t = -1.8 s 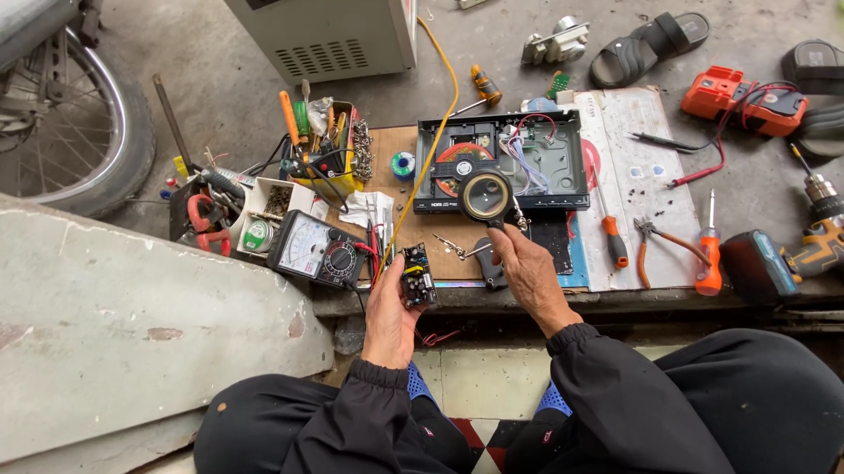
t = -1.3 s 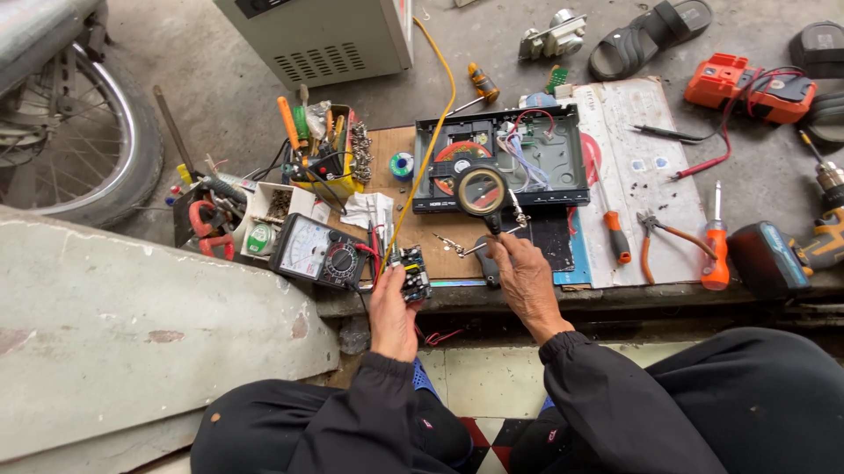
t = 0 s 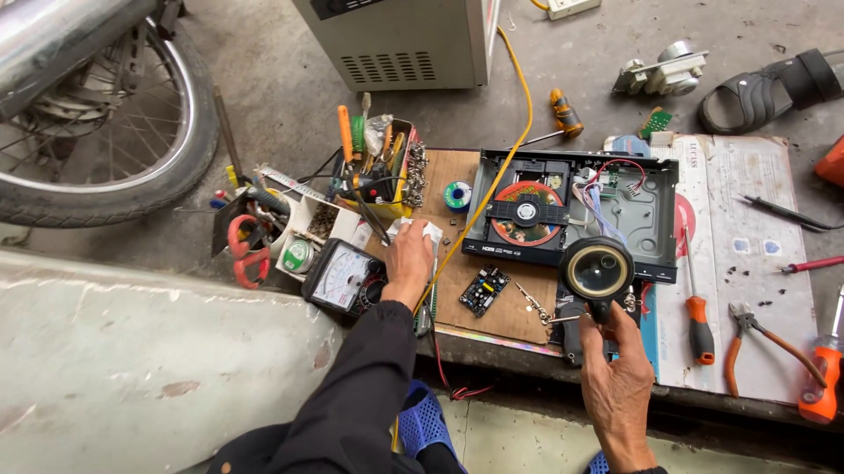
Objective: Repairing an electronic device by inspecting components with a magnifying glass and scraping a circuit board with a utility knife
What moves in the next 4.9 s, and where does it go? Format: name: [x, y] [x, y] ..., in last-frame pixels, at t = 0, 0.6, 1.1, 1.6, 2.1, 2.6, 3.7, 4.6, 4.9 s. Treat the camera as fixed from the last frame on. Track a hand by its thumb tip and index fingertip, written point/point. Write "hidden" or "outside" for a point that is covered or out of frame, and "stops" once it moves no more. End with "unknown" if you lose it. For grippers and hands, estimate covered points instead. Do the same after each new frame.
magnifying glass on helping-hands stand: [597, 278] [605, 270] [598, 279] [598, 279] [598, 279] [598, 279] [590, 256] [586, 268] [588, 272]
white tissue: [419, 233] [442, 227] [429, 219] [519, 320] [567, 444] [559, 395] [596, 269] [589, 294] [593, 298]
left hand: [427, 237]/[425, 224] [431, 225]/[430, 220] [422, 212]/[421, 211] [474, 350]/[485, 323] [484, 437]/[509, 361] [537, 361]/[536, 378] [569, 231]/[609, 234] [565, 240]/[607, 241] [565, 240]/[607, 240]
right hand: [586, 327]/[600, 303] [578, 329]/[613, 296] [613, 355]/[662, 324] [629, 366]/[572, 337] [587, 410]/[578, 374] [551, 410]/[551, 366] [591, 271]/[593, 265] [586, 289]/[583, 286] [594, 298]/[595, 297]

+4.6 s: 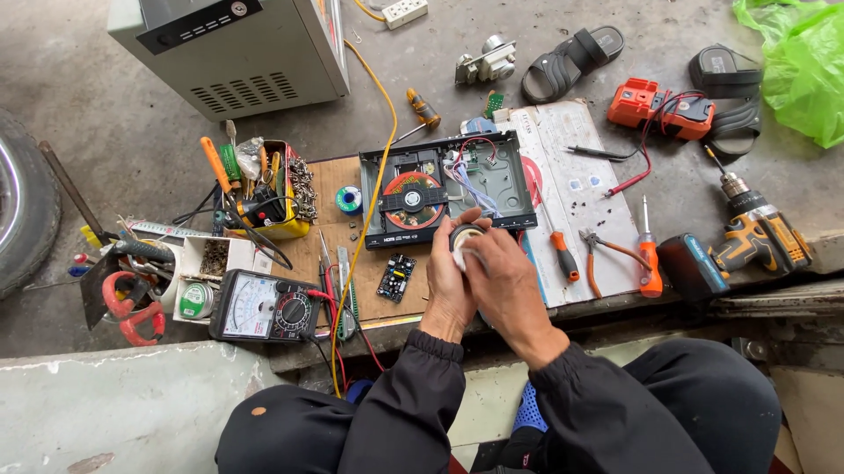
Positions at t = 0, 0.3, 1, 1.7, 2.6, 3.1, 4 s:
magnifying glass on helping-hands stand: [466, 238] [468, 241] [469, 243] [468, 257] [466, 259] [465, 260] [473, 260]
white tissue: [460, 254] [464, 256] [463, 263] [480, 232] [478, 240] [487, 251] hidden
right hand: [466, 254]/[461, 252] [474, 260]/[473, 258] [465, 263]/[469, 256] [486, 235]/[482, 229] [483, 254]/[476, 250] [486, 252]/[493, 240] [481, 239]/[465, 221]

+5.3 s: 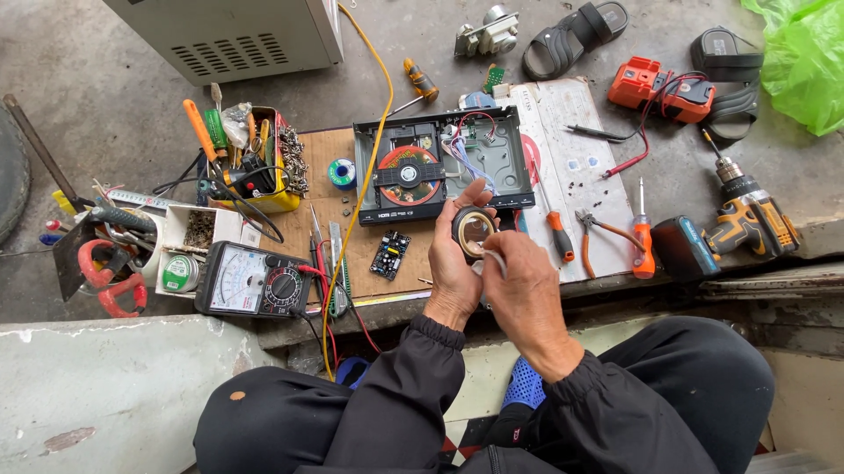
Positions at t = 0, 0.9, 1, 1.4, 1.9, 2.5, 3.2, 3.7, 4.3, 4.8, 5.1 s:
magnifying glass on helping-hands stand: [475, 234] [476, 229] [476, 229] [471, 226] [477, 213] [471, 219] [475, 217] [472, 217] [469, 217] stops
white tissue: [493, 258] [491, 240] [465, 268] [427, 222] [441, 207] [459, 221] [464, 218] [445, 251] [457, 219] stops
left hand: [445, 202]/[476, 184] [430, 234]/[442, 217] [471, 282]/[464, 261] [440, 225]/[430, 220] [449, 219]/[454, 210] [455, 214]/[452, 205] [466, 231]/[466, 217] [447, 228]/[452, 220] [443, 214]/[447, 210] [458, 265]/[465, 225] [442, 240]/[447, 215]
right hand: [490, 256]/[483, 249] [501, 246]/[503, 215] [477, 270]/[474, 248] [449, 251]/[485, 185] [459, 237]/[481, 186] [451, 245]/[472, 190] [454, 244]/[482, 183] [454, 242]/[483, 180] [449, 244]/[476, 184] [449, 245]/[473, 188] [447, 247]/[470, 189]

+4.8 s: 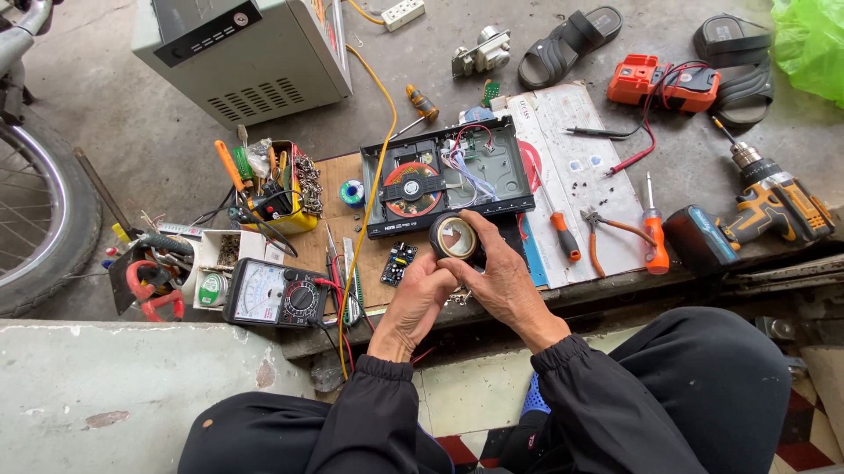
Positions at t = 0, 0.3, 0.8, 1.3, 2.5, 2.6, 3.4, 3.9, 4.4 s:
magnifying glass on helping-hands stand: [454, 240] [452, 241] [452, 242] [456, 241] [467, 248] [469, 251] [453, 259] [384, 267] [444, 339]
white tissue: [451, 241] [450, 244] [444, 243] [451, 240] [441, 277] [454, 279] [563, 281] [536, 264] [476, 306]
left hand: [455, 285]/[461, 246] [439, 261]/[445, 238] [433, 257]/[436, 237] [436, 249]/[446, 245] [436, 292]/[438, 288] [447, 296]/[449, 287] [487, 280]/[442, 257] [389, 283]/[396, 280] [441, 340]/[457, 381]
right hand: [441, 266]/[460, 211] [440, 268]/[458, 212] [435, 270]/[458, 212] [445, 267]/[464, 211] [476, 287]/[507, 233] [492, 280]/[505, 253] [588, 273]/[574, 282] [546, 263]/[541, 234] [475, 313]/[480, 297]

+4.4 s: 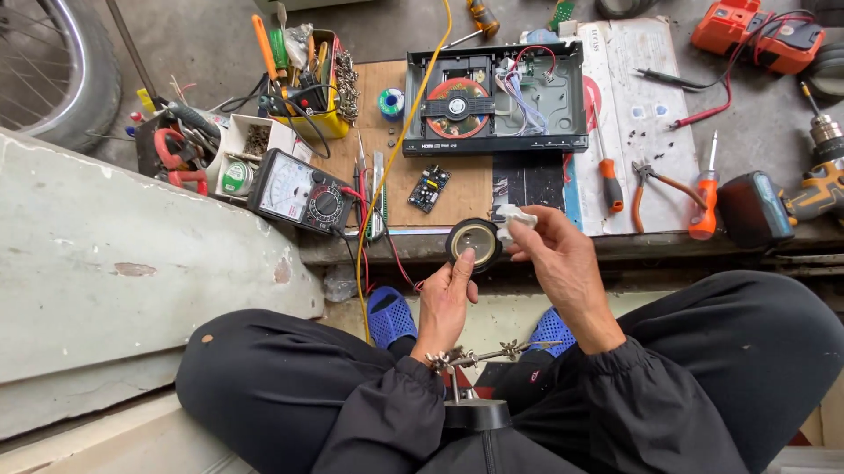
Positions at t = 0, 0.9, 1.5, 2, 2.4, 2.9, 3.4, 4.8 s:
magnifying glass on helping-hands stand: [473, 250] [491, 259] [483, 258] [485, 257] [488, 255] [483, 254] [486, 258] [492, 251]
white tissue: [513, 220] [522, 228] [486, 267] [483, 264] [481, 252] [475, 257] [487, 245] [530, 232]
left hand: [470, 251]/[479, 296] [485, 278]/[496, 311] [484, 279]/[498, 299] [482, 281]/[497, 291] [490, 288]/[501, 294] [482, 287]/[494, 287] [492, 285]/[501, 289] [473, 267]/[500, 265]
right hand: [512, 225]/[518, 213] [540, 225]/[531, 220] [493, 275]/[487, 275] [489, 272]/[488, 269] [486, 263]/[481, 263] [480, 267]/[478, 263] [494, 249]/[491, 249] [544, 229]/[546, 219]

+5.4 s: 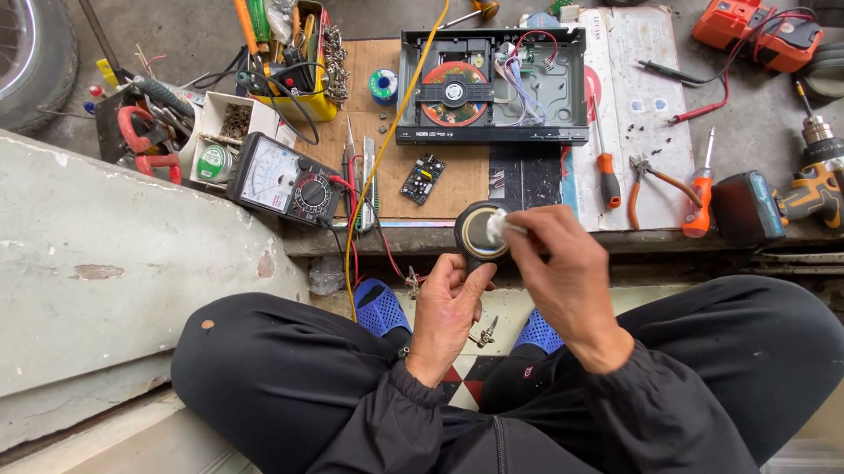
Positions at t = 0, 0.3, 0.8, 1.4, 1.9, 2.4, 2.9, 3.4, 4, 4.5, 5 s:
magnifying glass on helping-hands stand: [480, 237] [476, 235] [480, 232] [485, 233] [506, 151] [508, 110] [497, 111] [486, 110] [507, 126] [519, 119] [581, 53]
small black circuit board: [422, 179] [422, 179] [422, 179] [422, 179] [422, 179] [422, 179] [422, 179] [422, 179] [422, 179] [425, 178] [432, 118]
white tissue: [498, 226] [475, 236] [480, 230] [491, 238] [606, 111] [583, 84] [555, 95] stops
left hand: [492, 268]/[483, 271] [496, 271]/[481, 275] [492, 274]/[480, 277] [495, 267]/[486, 268] [516, 179]/[509, 181] [521, 130]/[514, 137] [512, 129]/[505, 144] [508, 117]/[502, 134] [498, 128]/[503, 150] [430, 192]/[411, 175] [440, 140]/[410, 105]
right hand: [504, 232]/[504, 219] [482, 233]/[477, 232] [480, 241]/[477, 241] [499, 242]/[497, 237] [603, 122]/[609, 108] [584, 92]/[585, 84] [579, 117]/[566, 112] [476, 205]/[493, 166] [508, 196]/[519, 179] [527, 177]/[524, 165] [637, 102]/[583, 121]

